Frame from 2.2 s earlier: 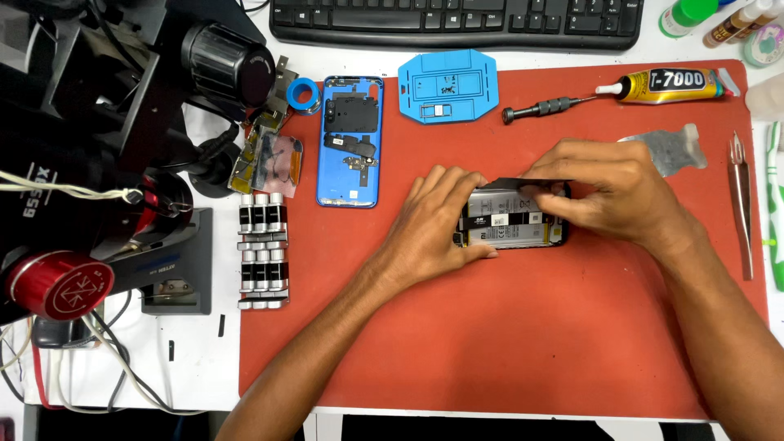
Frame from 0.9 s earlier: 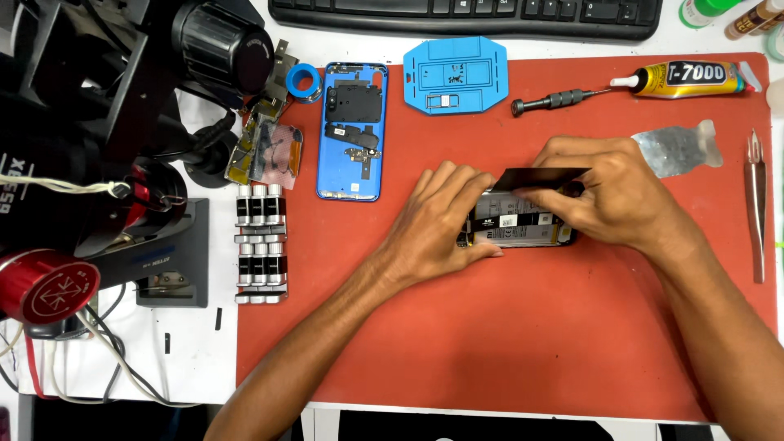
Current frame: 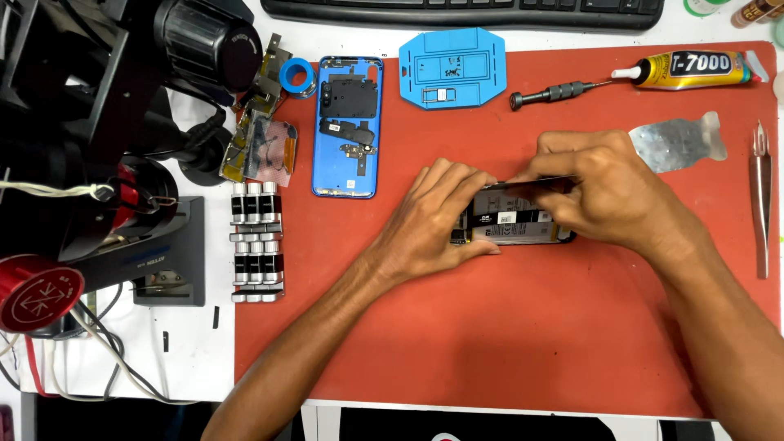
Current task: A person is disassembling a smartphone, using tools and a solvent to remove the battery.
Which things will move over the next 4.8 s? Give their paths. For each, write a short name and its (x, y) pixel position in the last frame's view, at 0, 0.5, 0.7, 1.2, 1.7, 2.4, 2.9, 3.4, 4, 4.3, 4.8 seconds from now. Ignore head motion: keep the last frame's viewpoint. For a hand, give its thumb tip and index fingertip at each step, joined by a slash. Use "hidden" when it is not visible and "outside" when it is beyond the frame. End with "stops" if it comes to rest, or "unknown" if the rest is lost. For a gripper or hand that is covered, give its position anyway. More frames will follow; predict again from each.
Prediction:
black plastic pry card: (529, 185) (534, 184) (535, 186) (532, 162) (506, 192) (515, 173) stops
translucent plastic squeeze bottle: outside outside outside outside outside outside outside (745, 69) (728, 97) (644, 126) (540, 198)
left hand: (503, 249)/(492, 182) (503, 251)/(493, 182) (504, 250)/(492, 185) (505, 252)/(485, 189) (485, 201)/(481, 186) (522, 198)/(506, 147) outside outside outside outside (632, 204)/(658, 200)
right hand: (541, 189)/(515, 182) (540, 185)/(540, 191) (547, 187)/(552, 193) (511, 192)/(531, 185) (534, 205)/(533, 179) (641, 145)/(635, 155) outside outside outside (754, 143)/outside (560, 238)/(609, 180)

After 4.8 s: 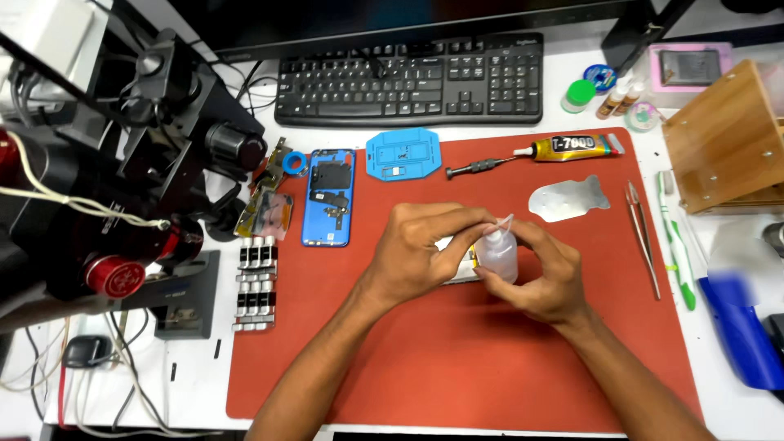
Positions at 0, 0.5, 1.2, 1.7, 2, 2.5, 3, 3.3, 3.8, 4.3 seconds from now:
black plastic pry card: (451, 222) (451, 222) (451, 222) (451, 222) (451, 222) (448, 214) (447, 213) (446, 212) (439, 210) (436, 209)
translucent plastic squeeze bottle: (497, 252) (509, 249) (514, 252) (521, 250) (540, 245) (547, 250) (550, 250) (550, 251) (536, 257) (523, 258)
left hand: (489, 226)/(500, 222) (469, 224)/(481, 222) (461, 222)/(464, 228) (462, 219)/(455, 193) (442, 233)/(419, 198) (448, 229)/(429, 238) (448, 228)/(432, 233) (446, 227)/(437, 227) (434, 222)/(409, 231) (433, 216)/(413, 232)
right hand: (480, 266)/(502, 221) (480, 262)/(494, 218) (486, 268)/(496, 220) (489, 269)/(504, 218) (504, 264)/(504, 212) (501, 255)/(502, 219) (499, 249)/(496, 217) (498, 250)/(500, 216) (480, 258)/(481, 224) (469, 262)/(475, 226)

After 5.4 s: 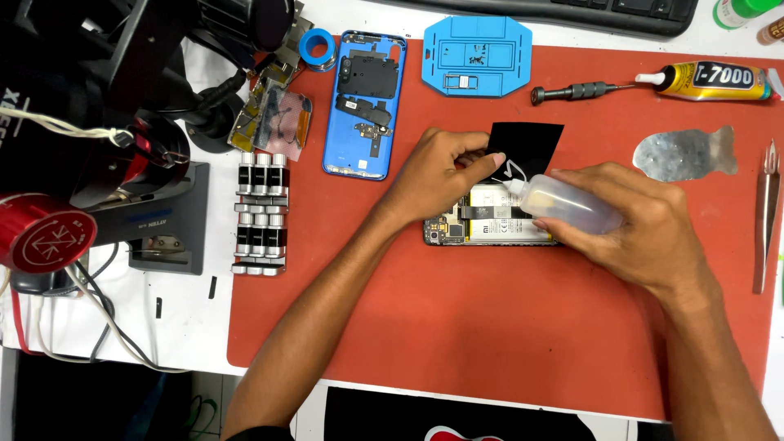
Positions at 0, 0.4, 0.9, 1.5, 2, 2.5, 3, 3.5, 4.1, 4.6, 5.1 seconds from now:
black plastic pry card: (524, 151) (525, 156) (534, 167) stops
translucent plastic squeeze bottle: (568, 205) (585, 202) (620, 197) (563, 262) (559, 264) (565, 258) (564, 257) (565, 260) (574, 253) (745, 156) outside
left hand: (502, 157)/(468, 175) (503, 160)/(484, 179) (511, 187)/(523, 130) (560, 210)/(583, 180) (553, 204)/(558, 210) (549, 192)/(560, 195) (551, 198)/(559, 201) (551, 200)/(558, 203) (579, 236)/(584, 178) (775, 207)/(755, 129) outside
right hand: (539, 221)/(559, 176) (558, 217)/(571, 169) (620, 220)/(642, 159) (575, 283)/(560, 224) (574, 274)/(534, 223) (560, 268)/(527, 231) (555, 264)/(525, 232) (560, 267)/(527, 239) (579, 260)/(536, 220) (722, 175)/outside outside

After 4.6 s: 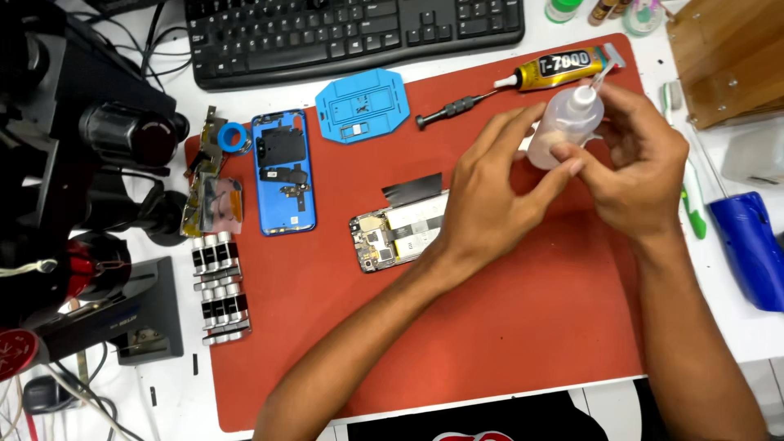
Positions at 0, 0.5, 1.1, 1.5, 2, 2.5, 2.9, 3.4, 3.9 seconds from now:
black plastic pry card: (413, 190) (413, 190) (413, 190) (413, 190) (415, 180) (420, 185) (424, 197) (428, 201) (426, 187)
translucent plastic squeeze bottle: (566, 125) (638, 54) (624, 65) stops
left hand: (576, 164)/(547, 107) (646, 70)/(638, 27) (587, 131)/(593, 125) (398, 235)/(382, 193) (416, 261)/(391, 204) (413, 258)/(399, 195) stops
right hand: (557, 145)/(591, 87) (659, 76)/(679, 20) (651, 95)/(707, 75) (455, 196)/(452, 160) (420, 189)/(425, 188) (415, 191)/(417, 191) (411, 207)/(407, 201) (415, 199)/(410, 201) (412, 197)/(419, 204)

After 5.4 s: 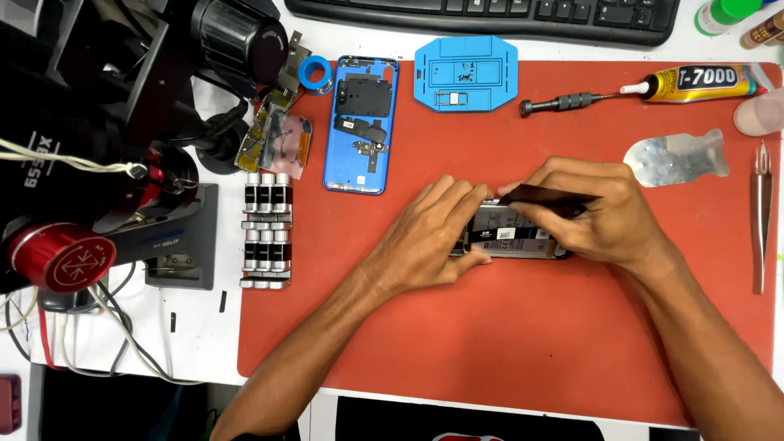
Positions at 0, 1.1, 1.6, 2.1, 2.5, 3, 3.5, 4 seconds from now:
black plastic pry card: (548, 197) (542, 197) (535, 194) (566, 172) (592, 167) (586, 191) (581, 196) (575, 225)
right hand: (513, 201)/(511, 197) (506, 201)/(515, 199) (500, 198)/(504, 198) (521, 188)/(527, 185) (545, 180)/(545, 179) (551, 206)/(555, 192) (552, 202)/(552, 193) (563, 217)/(548, 214)

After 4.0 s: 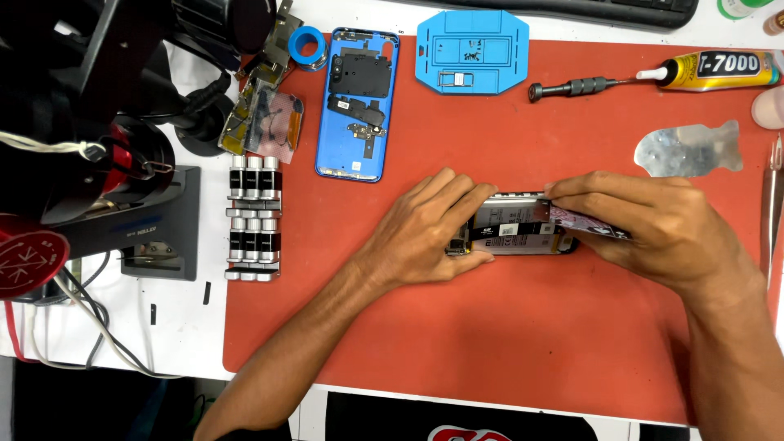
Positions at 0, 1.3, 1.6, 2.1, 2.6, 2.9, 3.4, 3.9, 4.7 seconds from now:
black plastic pry card: (588, 222) (567, 209) (551, 204) (548, 203) (523, 206) (523, 207) (555, 200) (538, 209) (570, 191)
right hand: (571, 212)/(556, 208) (580, 206)/(547, 201) (538, 195)/(539, 194) (557, 201)/(529, 190) (536, 206)/(515, 201) (543, 211)/(516, 203) (539, 198)/(526, 182) (533, 198)/(524, 200) (547, 198)/(547, 192)

